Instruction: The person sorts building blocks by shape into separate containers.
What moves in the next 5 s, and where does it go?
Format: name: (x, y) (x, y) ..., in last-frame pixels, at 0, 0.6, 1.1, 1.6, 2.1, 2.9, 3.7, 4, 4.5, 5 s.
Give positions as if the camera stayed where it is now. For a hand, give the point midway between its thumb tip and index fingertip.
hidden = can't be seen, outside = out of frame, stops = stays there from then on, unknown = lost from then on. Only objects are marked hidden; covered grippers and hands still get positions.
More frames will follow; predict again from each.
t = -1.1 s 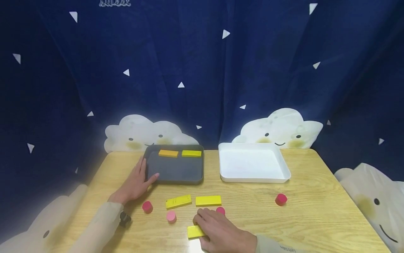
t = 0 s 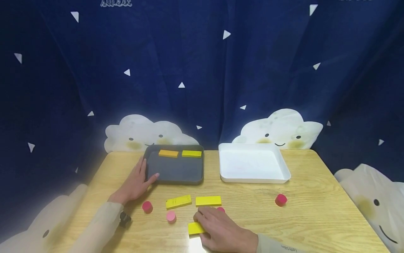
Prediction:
yellow rectangular block: (198, 228) (196, 215) (193, 200) (189, 188) (186, 179) (175, 172) (166, 166) (164, 165) (164, 164) (162, 160)
right hand: (202, 228) (200, 214) (198, 200) (194, 187) (190, 177) (179, 171) (169, 165) (167, 163) (166, 161) (167, 158)

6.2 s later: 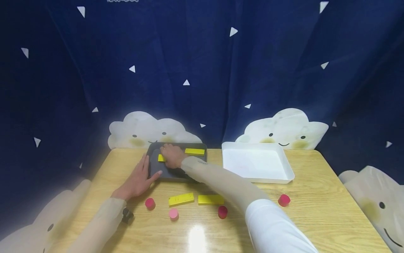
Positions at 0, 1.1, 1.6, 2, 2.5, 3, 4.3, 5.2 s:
yellow rectangular block: (211, 200) (211, 200) (211, 200) (211, 200) (211, 200) (211, 200) (211, 200) (203, 199)
right hand: (167, 155) (167, 156) (172, 157) (175, 161) (183, 168) (190, 184) (202, 199) (208, 200)

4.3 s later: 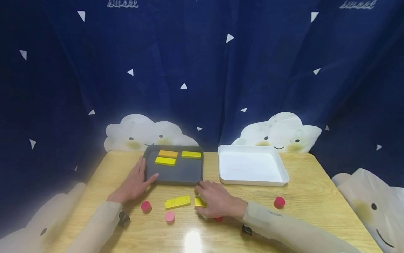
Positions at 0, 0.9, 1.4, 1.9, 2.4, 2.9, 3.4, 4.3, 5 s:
yellow rectangular block: (201, 202) (199, 201) (200, 201) (200, 201) (200, 199) (198, 194) (196, 189) (188, 175) (183, 161)
right hand: (199, 202) (204, 202) (205, 203) (205, 202) (204, 200) (202, 195) (200, 190) (193, 174) (188, 162)

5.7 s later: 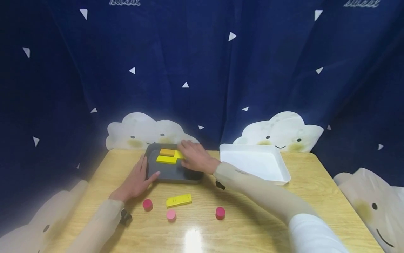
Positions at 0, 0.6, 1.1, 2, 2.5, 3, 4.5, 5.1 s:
yellow rectangular block: (180, 155) (181, 155) (182, 156) (183, 157) (184, 157) (184, 158) (185, 158) (190, 158)
right hand: (183, 155) (185, 155) (187, 156) (187, 157) (188, 156) (188, 156) (188, 159) (189, 168)

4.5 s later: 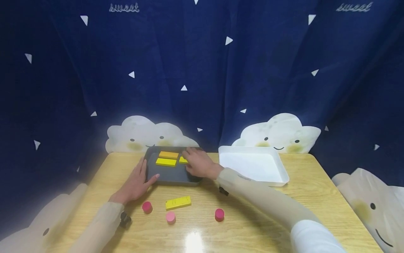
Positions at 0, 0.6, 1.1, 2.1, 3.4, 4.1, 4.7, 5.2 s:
right hand: (188, 161) (188, 169) (187, 179) (181, 192) (178, 196) (178, 203) (180, 204) (184, 207)

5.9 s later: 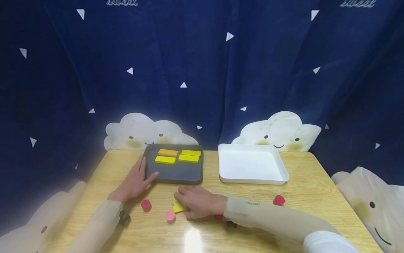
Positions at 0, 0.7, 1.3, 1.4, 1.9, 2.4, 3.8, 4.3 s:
yellow rectangular block: (179, 207) (181, 207) (184, 205) (184, 205) (185, 201) (186, 199) (179, 185) (176, 176)
right hand: (184, 206) (187, 205) (190, 203) (191, 203) (191, 201) (192, 198) (185, 184) (182, 175)

